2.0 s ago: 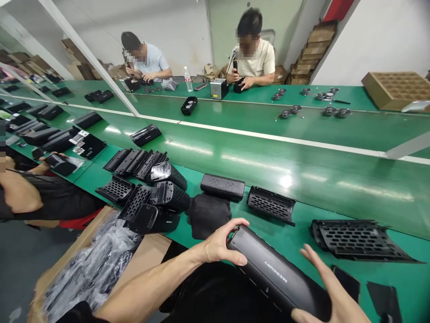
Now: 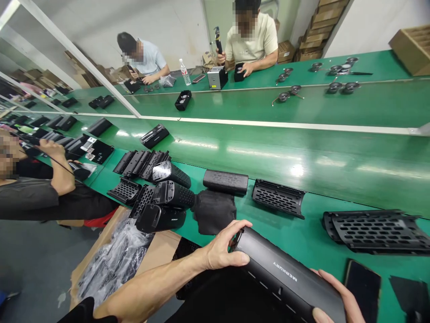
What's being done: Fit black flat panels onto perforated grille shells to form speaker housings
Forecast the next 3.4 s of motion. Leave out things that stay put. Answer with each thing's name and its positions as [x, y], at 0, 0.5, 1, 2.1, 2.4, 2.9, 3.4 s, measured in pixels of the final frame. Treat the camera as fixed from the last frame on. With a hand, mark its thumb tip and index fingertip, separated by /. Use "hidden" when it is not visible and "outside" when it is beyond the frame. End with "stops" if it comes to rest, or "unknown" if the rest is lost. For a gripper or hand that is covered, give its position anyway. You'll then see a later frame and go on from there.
black speaker housing: [289, 277] [288, 274] [280, 268] [282, 260] [282, 257] [276, 254] [271, 251]
left hand: [250, 263]/[253, 226] [254, 260]/[251, 223] [253, 248]/[249, 221] [245, 254]/[245, 217] [245, 238]/[245, 217] [244, 223]/[241, 218] [244, 217]/[241, 222]

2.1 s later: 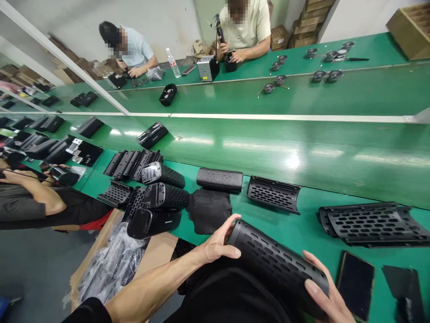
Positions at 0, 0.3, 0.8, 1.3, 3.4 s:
black speaker housing: [277, 262] [277, 259] [271, 255] [267, 252] [294, 158]
left hand: [240, 256]/[241, 217] [240, 241]/[240, 217] [239, 223]/[236, 218] [239, 216]/[236, 220] [220, 223]/[229, 221]
right hand: [312, 272]/[306, 253] [310, 275]/[305, 252] [302, 253]/[297, 244] [296, 254]/[288, 249] unknown

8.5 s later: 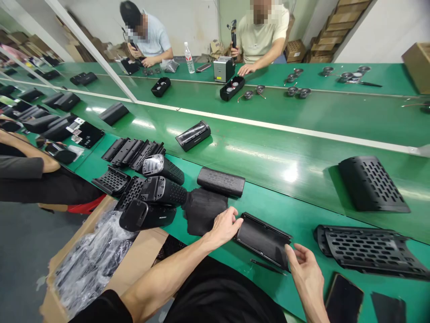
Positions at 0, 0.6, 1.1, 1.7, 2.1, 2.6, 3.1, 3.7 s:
black perforated grille shell: [263, 240] [264, 240] [267, 243] [274, 250] [275, 251] stops
black mesh panel: [262, 241] [262, 240] [265, 242] [271, 249] [271, 250] [273, 253] [275, 254] [273, 251]
right hand: [287, 243]/[293, 246] [287, 241]/[290, 246] [292, 246]/[298, 243] [302, 251]/[308, 248] [305, 252]/[311, 250] [309, 255]/[314, 251] [311, 257]/[316, 252] [310, 253]/[313, 251]

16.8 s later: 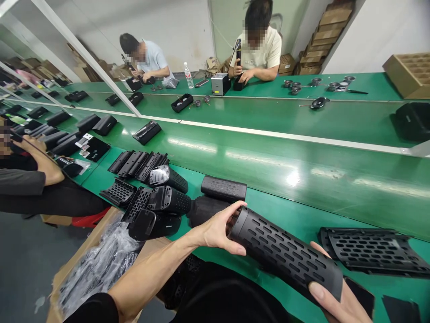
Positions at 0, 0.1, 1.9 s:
black speaker housing: [285, 255] [285, 255] [293, 166]
left hand: [246, 258]/[247, 205] [245, 259]/[247, 204] [222, 238]/[221, 242]

